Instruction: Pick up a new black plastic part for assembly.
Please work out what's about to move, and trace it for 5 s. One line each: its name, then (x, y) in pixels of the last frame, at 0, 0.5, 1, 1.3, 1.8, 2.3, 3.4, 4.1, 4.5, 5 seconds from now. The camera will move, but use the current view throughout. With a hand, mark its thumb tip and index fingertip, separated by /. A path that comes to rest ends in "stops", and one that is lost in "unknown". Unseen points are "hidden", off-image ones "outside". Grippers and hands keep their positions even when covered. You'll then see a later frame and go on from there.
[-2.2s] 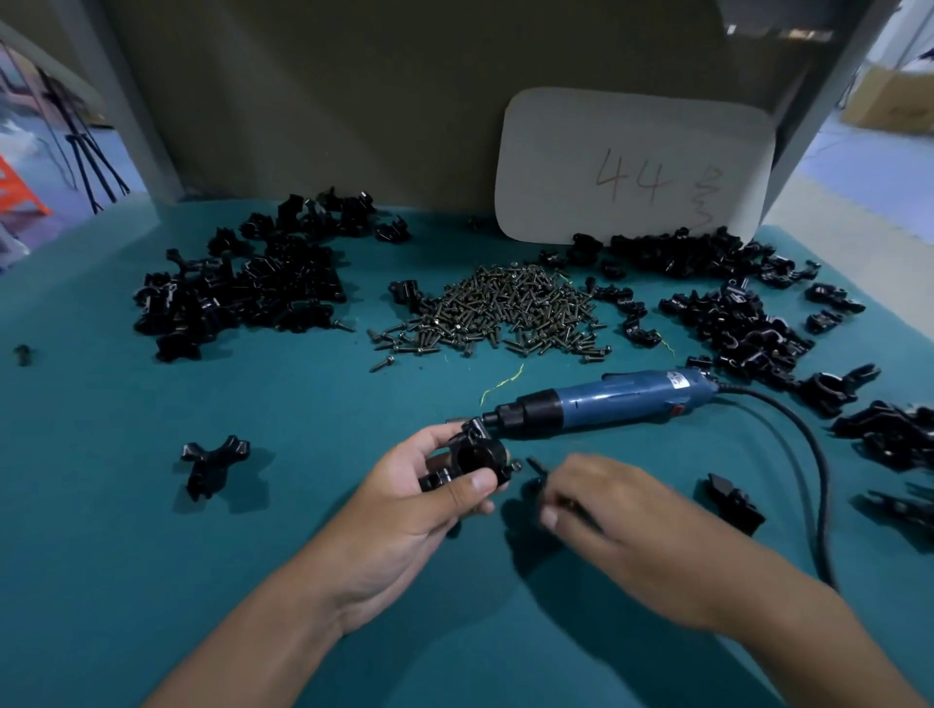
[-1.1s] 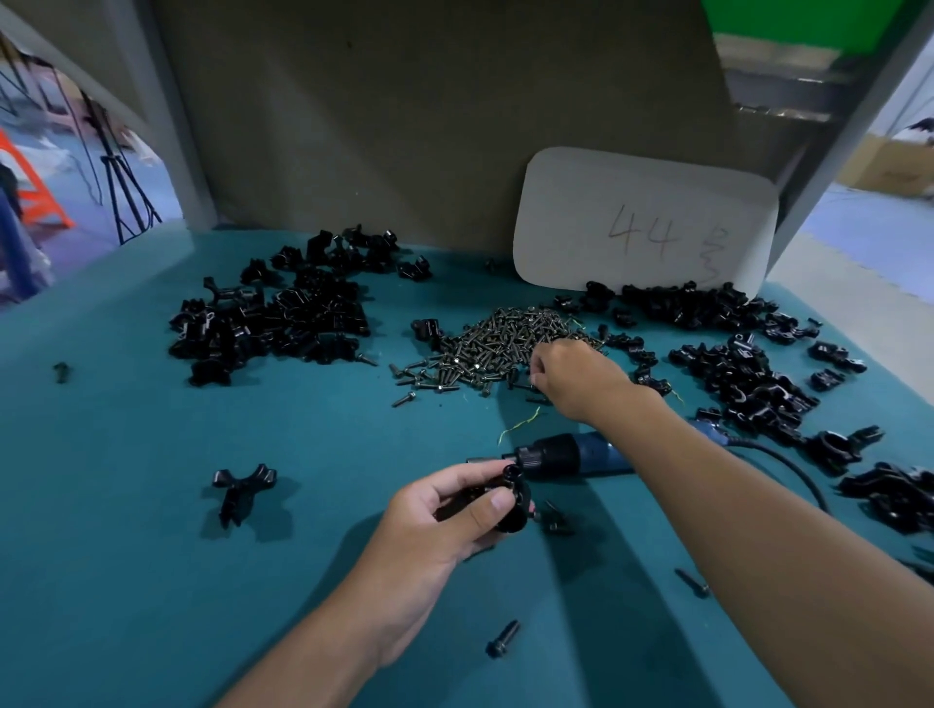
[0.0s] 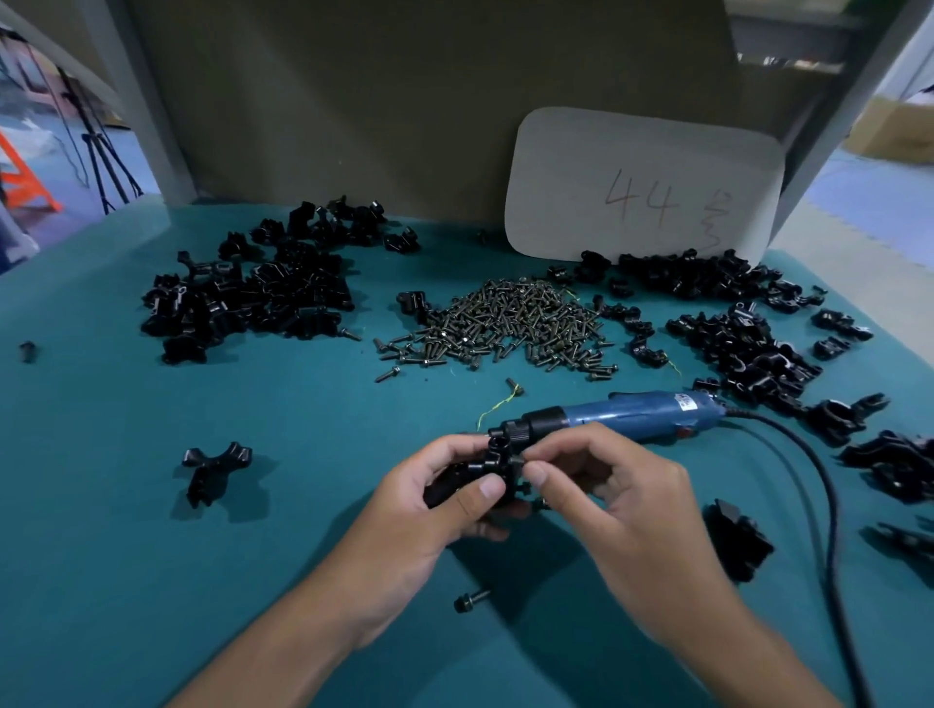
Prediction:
black plastic clamp assembly: (479, 476) (479, 483) (481, 478) (484, 481) (480, 470) (479, 478) (475, 484) (480, 490) (488, 494) (492, 500)
small metal screw: (524, 464) (517, 474) (523, 470) (527, 469) (533, 467) (527, 476) (518, 485) (520, 488) (526, 492) (533, 497)
left hand: (500, 479)/(504, 450) (509, 492)/(505, 465) (507, 487)/(507, 454) (512, 490)/(512, 458) (498, 486)/(510, 444) (510, 488)/(507, 446) (508, 502)/(479, 459) (512, 507)/(484, 472) (516, 518)/(491, 479) (530, 525)/(497, 486)
right hand: (527, 470)/(528, 466) (525, 480)/(523, 470) (522, 482)/(529, 472) (532, 471)/(528, 475) (538, 477)/(531, 465) (531, 477)/(526, 467) (523, 485)/(521, 476) (530, 474)/(527, 487) (532, 489)/(539, 522) (535, 478)/(547, 517)

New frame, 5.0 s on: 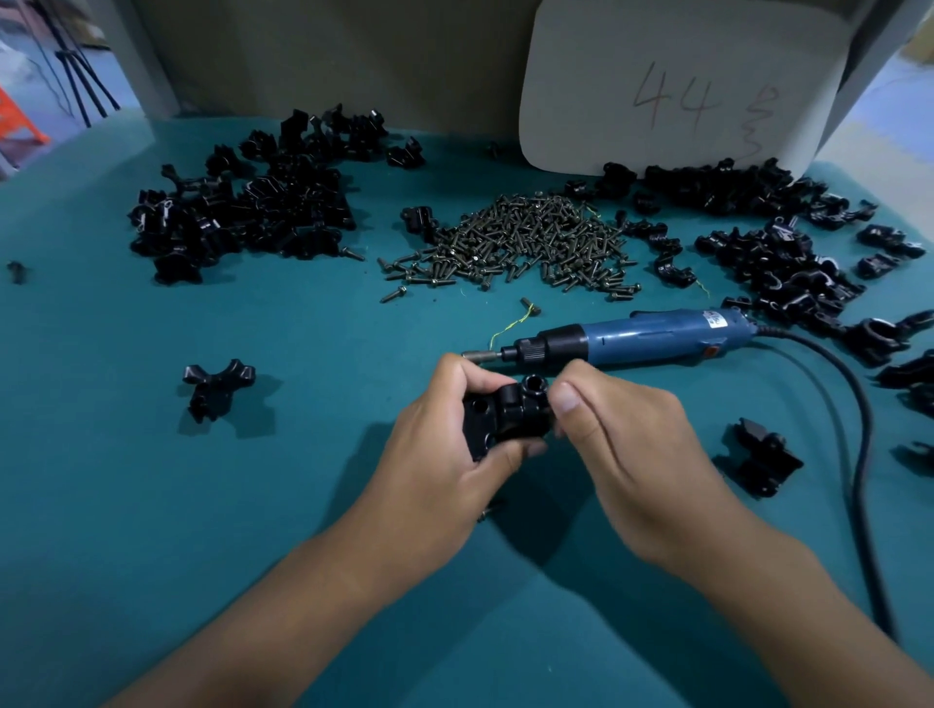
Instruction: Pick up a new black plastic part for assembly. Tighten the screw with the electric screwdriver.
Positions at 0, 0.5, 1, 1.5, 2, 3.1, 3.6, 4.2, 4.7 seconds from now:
black plastic clamp assembly: (506, 413) (512, 419) (457, 374) (455, 358) (507, 402) (495, 420) (497, 429) (498, 443) (505, 459)
blue electric screwdriver: (632, 339) (632, 339) (631, 344) (810, 255) (798, 258) (816, 267) (789, 280) (779, 286) (778, 279)
left hand: (546, 438)/(512, 398) (552, 449)/(519, 395) (482, 372)/(482, 357) (433, 346)/(465, 354) (497, 385)/(512, 405) (543, 448)/(536, 424) (540, 457)/(538, 438) (536, 489)/(533, 428) (537, 504)/(542, 452)
right hand: (553, 387)/(565, 431) (574, 367)/(576, 448) (611, 300)/(627, 365) (820, 187)/(800, 206) (756, 195)/(791, 178) (769, 202)/(821, 182) (749, 220)/(800, 205) (735, 226)/(769, 213) (733, 230)/(775, 197)

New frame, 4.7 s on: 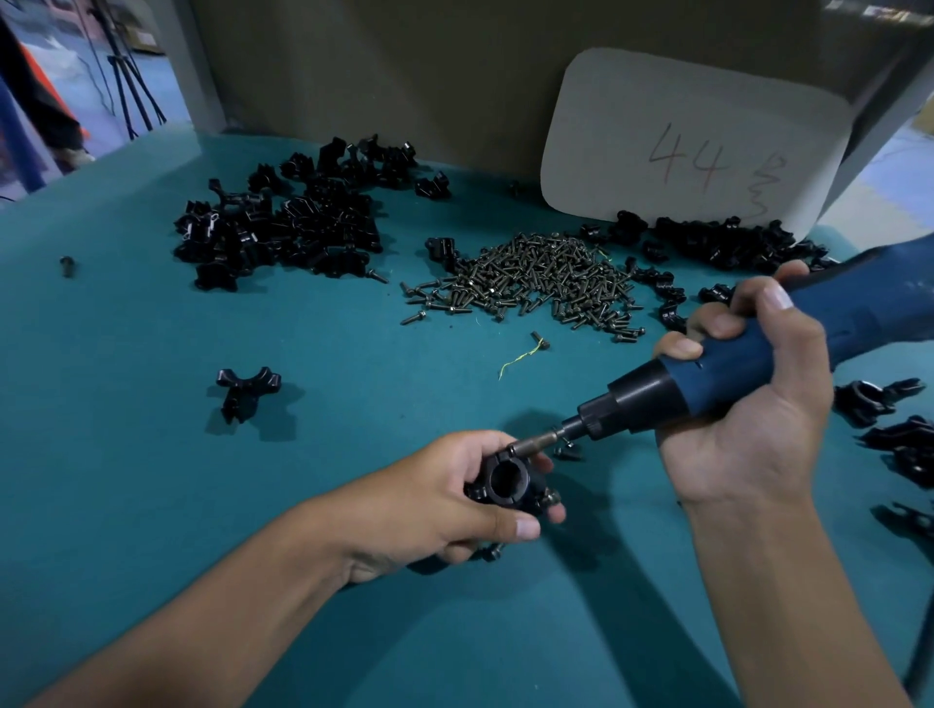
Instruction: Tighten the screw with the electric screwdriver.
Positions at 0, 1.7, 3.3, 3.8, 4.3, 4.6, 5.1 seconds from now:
black plastic clamp assembly: (508, 483) hidden hidden (507, 458) (506, 457) (512, 468) (477, 417)
blue electric screwdriver: (766, 343) hidden hidden (780, 361) (777, 363) (783, 360) (796, 369)

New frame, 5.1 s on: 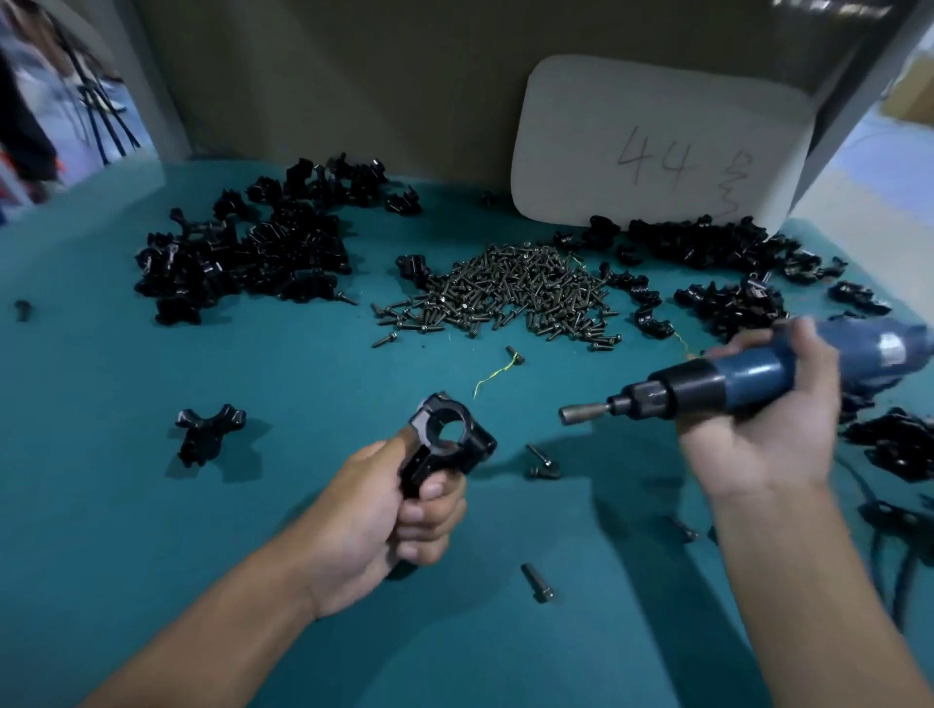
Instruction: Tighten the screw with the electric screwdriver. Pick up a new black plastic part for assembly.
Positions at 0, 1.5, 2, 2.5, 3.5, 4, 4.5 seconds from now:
black plastic clamp assembly: (442, 442) outside hidden hidden hidden hidden hidden
blue electric screwdriver: (766, 372) (631, 385) stops
black plastic bracket: hidden hidden hidden hidden (268, 238) (391, 443) (414, 399)
black plastic clamp cap: hidden hidden hidden hidden (731, 265) (560, 417) (548, 406)
left hand: (441, 423)/(424, 495) (422, 446)/(477, 446) (430, 439)/(480, 468) (357, 378)/(368, 385) (266, 228)/(268, 212) (388, 380)/(412, 402) (444, 421)/(451, 357)
right hand: (774, 307)/(763, 317) outside outside (747, 375)/(704, 396) (743, 248)/(731, 251) (552, 412)/(532, 371) (516, 445)/(528, 382)

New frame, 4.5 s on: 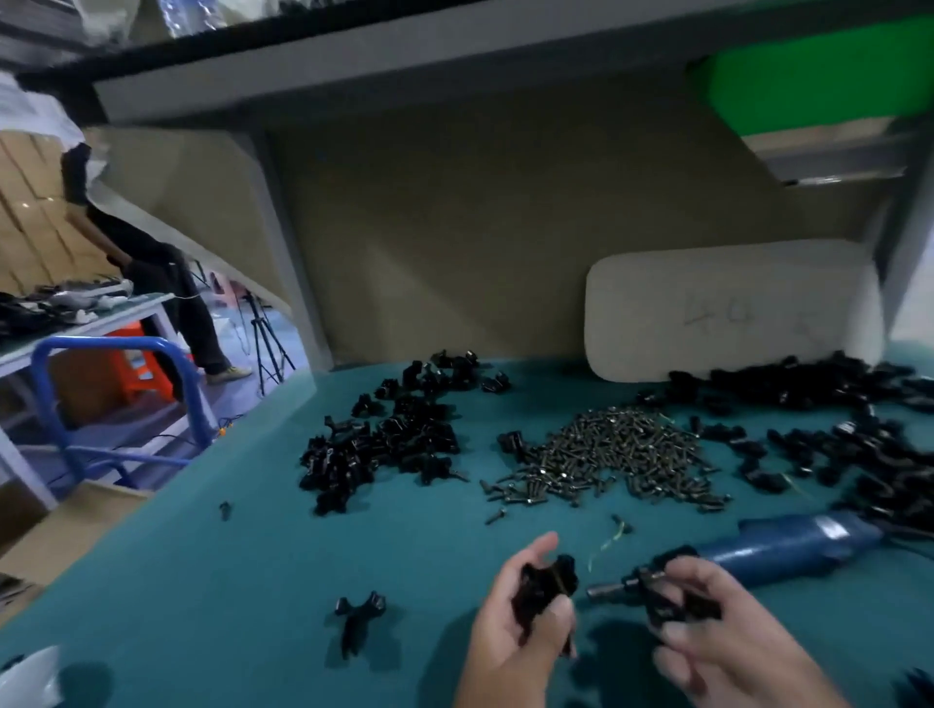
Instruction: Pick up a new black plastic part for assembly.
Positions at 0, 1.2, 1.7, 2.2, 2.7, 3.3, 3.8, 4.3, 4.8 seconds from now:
black plastic bracket: (544, 590) (595, 613) (644, 638) (604, 631) (617, 636) (610, 620) (647, 638) (625, 643) (596, 617)
black plastic clamp cap: (676, 593) (710, 644) (723, 643) (717, 674) (717, 666) (707, 680) (726, 652) (709, 639) (703, 600)
left hand: (576, 614)/(571, 545) (619, 642)/(606, 575) (645, 682)/(625, 594) (611, 642)/(607, 644) (631, 680)/(602, 602) (613, 624)/(595, 577) (628, 647)/(609, 622) (639, 662)/(604, 622) (597, 629)/(606, 599)
right hand: (652, 639)/(649, 565) (635, 646)/(632, 600) (645, 606)/(636, 612) (636, 634)/(616, 626) (645, 624)/(645, 647) (640, 651)/(656, 679) (654, 602)/(648, 628) (680, 601)/(683, 612) (681, 625)/(671, 588)

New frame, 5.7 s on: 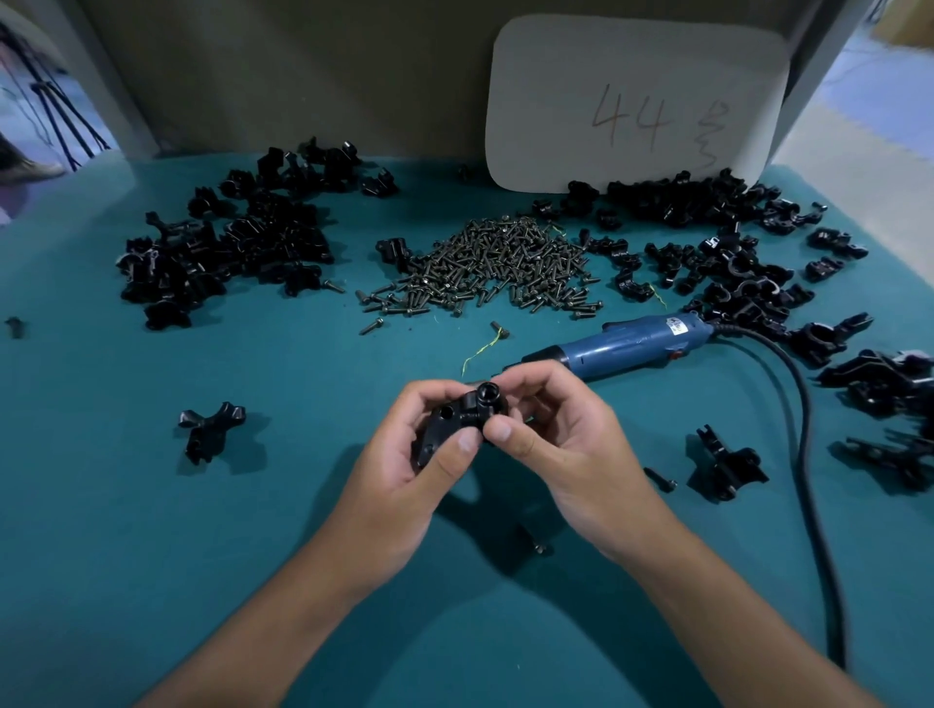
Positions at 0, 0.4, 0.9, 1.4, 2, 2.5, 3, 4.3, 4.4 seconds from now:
black plastic bracket: (447, 429) (444, 435) (442, 436) (433, 426) (427, 424) (415, 412) (411, 407) (436, 429) (438, 431)
black plastic clamp cap: (490, 401) (486, 406) (486, 410) (473, 403) (466, 399) (447, 386) (443, 382) (473, 406) (476, 408)
left hand: (477, 425)/(479, 396) (480, 424)/(481, 390) (480, 424)/(481, 392) (465, 428)/(470, 389) (464, 426)/(461, 392) (449, 411)/(441, 378) (445, 407)/(440, 376) (473, 423)/(467, 394) (473, 425)/(468, 396)
right hand: (483, 421)/(488, 393) (484, 430)/(489, 404) (483, 431)/(503, 428) (469, 441)/(482, 413) (471, 442)/(481, 407) (519, 299)/(523, 291) (525, 267)/(526, 270) (498, 423)/(495, 412) (497, 424)/(497, 410)

